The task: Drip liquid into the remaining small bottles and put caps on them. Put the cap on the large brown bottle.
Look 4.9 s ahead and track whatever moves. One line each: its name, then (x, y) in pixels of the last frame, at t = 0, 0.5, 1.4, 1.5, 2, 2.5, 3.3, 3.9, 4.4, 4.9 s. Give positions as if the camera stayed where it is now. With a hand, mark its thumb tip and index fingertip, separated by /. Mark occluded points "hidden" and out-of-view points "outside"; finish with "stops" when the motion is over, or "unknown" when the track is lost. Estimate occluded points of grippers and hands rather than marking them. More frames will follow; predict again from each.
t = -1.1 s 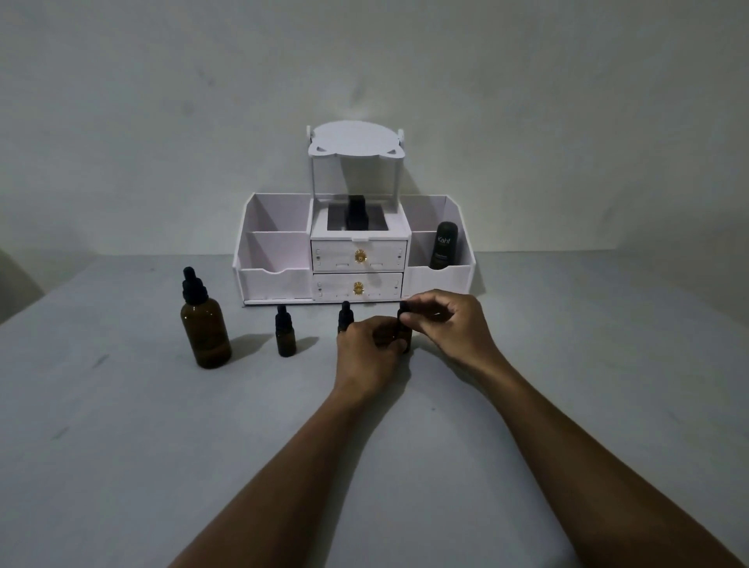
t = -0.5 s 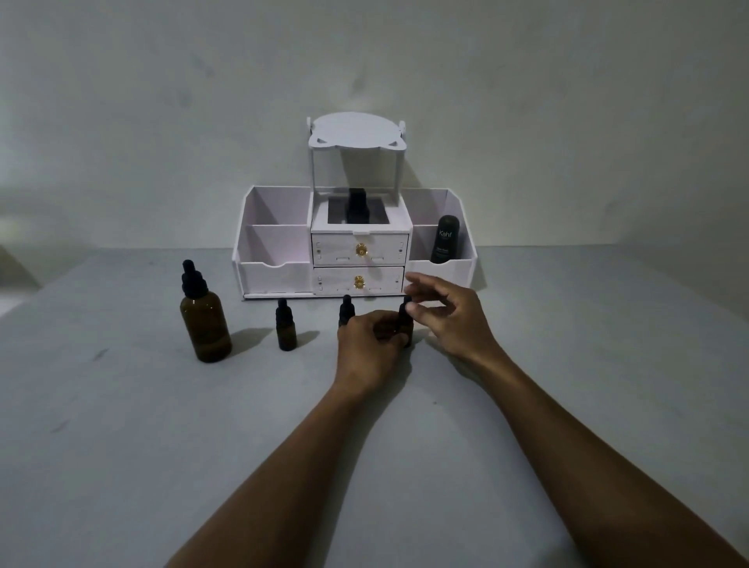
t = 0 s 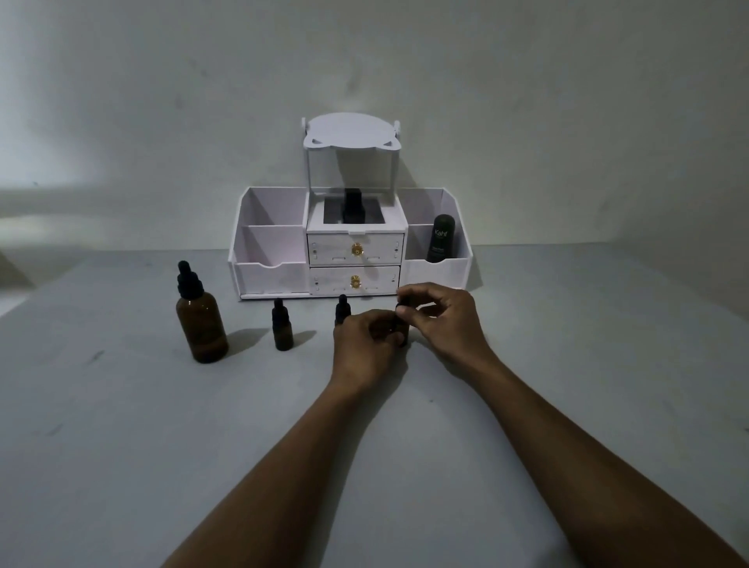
left hand: (400, 330)/(402, 312) (399, 332)/(404, 314) (406, 336)/(394, 308) (406, 343)/(387, 311) (169, 299)/(148, 277) (203, 338)/(194, 307) (206, 335)/(193, 306) stops
right hand: (399, 305)/(399, 289) (398, 301)/(404, 282) (398, 310)/(401, 281) (402, 303)/(410, 268) (271, 255)/(266, 236) (183, 285)/(178, 257) (190, 282)/(180, 250) (171, 283)/(182, 249) (191, 280)/(184, 251) (182, 285)/(183, 256)

